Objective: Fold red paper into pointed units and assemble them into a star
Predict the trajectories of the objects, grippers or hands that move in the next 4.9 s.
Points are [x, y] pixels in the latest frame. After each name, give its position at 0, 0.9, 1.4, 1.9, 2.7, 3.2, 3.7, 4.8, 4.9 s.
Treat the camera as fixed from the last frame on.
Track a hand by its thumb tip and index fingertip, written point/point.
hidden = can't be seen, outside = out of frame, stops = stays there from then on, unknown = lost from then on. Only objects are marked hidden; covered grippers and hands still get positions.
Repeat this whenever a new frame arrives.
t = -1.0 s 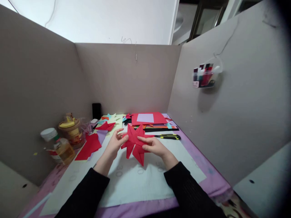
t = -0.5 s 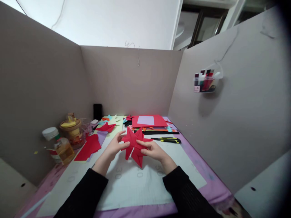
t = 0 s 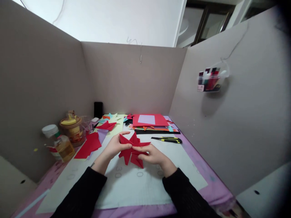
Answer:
red paper star: [134, 148] [134, 144] [135, 145] [134, 144] [128, 139] [128, 139] [129, 147] [132, 145] [133, 146]
left hand: [133, 145]/[129, 132] [134, 145]/[132, 138] [134, 146]/[132, 140] [133, 144]/[131, 139] [125, 135]/[120, 133] [124, 136]/[120, 134] [125, 140]/[122, 137] [126, 139]/[123, 139] [127, 139]/[124, 140]
right hand: [139, 156]/[131, 148] [138, 143]/[137, 147] [139, 145]/[137, 140] [139, 143]/[135, 132] [137, 149]/[137, 141] [137, 146]/[137, 143] [157, 134]/[143, 140] [139, 150]/[132, 144] [139, 149]/[133, 144]

